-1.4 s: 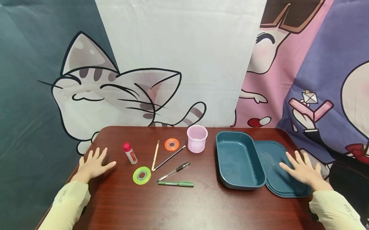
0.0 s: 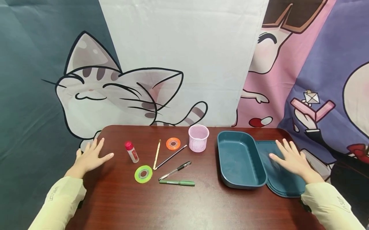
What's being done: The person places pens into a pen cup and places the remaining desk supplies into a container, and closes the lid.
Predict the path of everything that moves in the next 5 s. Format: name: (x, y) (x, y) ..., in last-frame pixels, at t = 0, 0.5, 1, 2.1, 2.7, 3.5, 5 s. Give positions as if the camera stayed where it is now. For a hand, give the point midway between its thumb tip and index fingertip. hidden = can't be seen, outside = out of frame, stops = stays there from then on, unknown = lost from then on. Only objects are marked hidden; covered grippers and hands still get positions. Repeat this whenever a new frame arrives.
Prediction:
yellow pencil: (157, 155) (157, 155) (157, 155) (157, 155) (157, 155) (157, 155) (163, 139)
left hand: (105, 146) (111, 131) (126, 126) (155, 133) (157, 140) (158, 144) (162, 126)
right hand: (275, 148) (257, 137) (240, 131) (209, 128) (202, 131) stops

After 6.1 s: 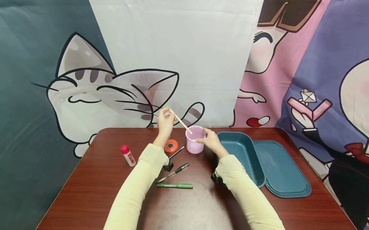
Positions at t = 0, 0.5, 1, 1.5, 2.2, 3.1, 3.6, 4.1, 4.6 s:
yellow pencil: (180, 120) (185, 125) (187, 130) (189, 133) (197, 134) stops
dark blue pencil: (171, 157) (171, 157) (171, 157) (171, 157) (171, 157) (171, 157) (182, 148) (183, 148) (178, 146)
left hand: (170, 110) (176, 116) (181, 122) (184, 125) (182, 128) (181, 146) (181, 151) (181, 151) (176, 148)

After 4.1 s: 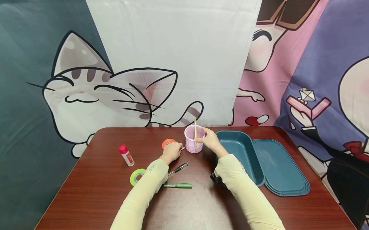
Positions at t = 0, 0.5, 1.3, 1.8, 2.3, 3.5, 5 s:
dark blue pencil: (182, 149) (176, 146) (162, 150) (165, 140) (170, 130) (179, 123) (188, 134)
left hand: (180, 151) (175, 148) (171, 132) (168, 121) (165, 111) (167, 110) (181, 121)

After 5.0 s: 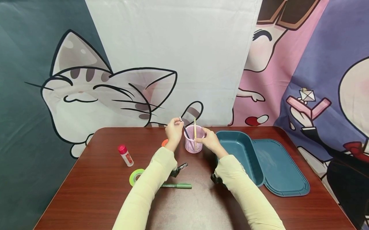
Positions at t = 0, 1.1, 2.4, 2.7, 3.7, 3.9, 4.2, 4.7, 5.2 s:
black and clear pen: (182, 167) (182, 167) (182, 167) (182, 167) (173, 175) (171, 173) (169, 166) (170, 155) (171, 142)
left hand: (181, 121) (180, 131) (181, 159) (182, 164) (183, 169) (182, 165) (181, 158) (179, 144) (177, 129)

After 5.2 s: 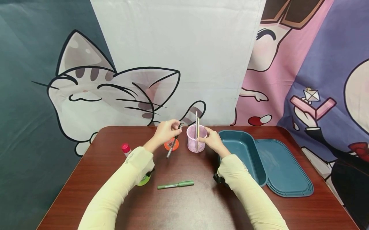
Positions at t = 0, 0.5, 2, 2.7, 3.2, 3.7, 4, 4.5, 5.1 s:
black and clear pen: (175, 140) (176, 129) (183, 123) (187, 129) (190, 133) (191, 134) (191, 134) (195, 133) (195, 133)
left hand: (180, 129) (176, 116) (175, 113) (181, 119) (185, 123) (187, 125) (187, 125) (186, 125) (182, 131)

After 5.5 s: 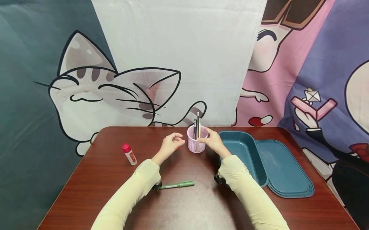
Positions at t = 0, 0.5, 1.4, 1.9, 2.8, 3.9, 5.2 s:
green pen: (176, 185) (176, 185) (176, 185) (176, 185) (176, 180) (174, 159) (177, 124)
left hand: (183, 140) (186, 154) (188, 179) (188, 184) (188, 179) (184, 151) (171, 113)

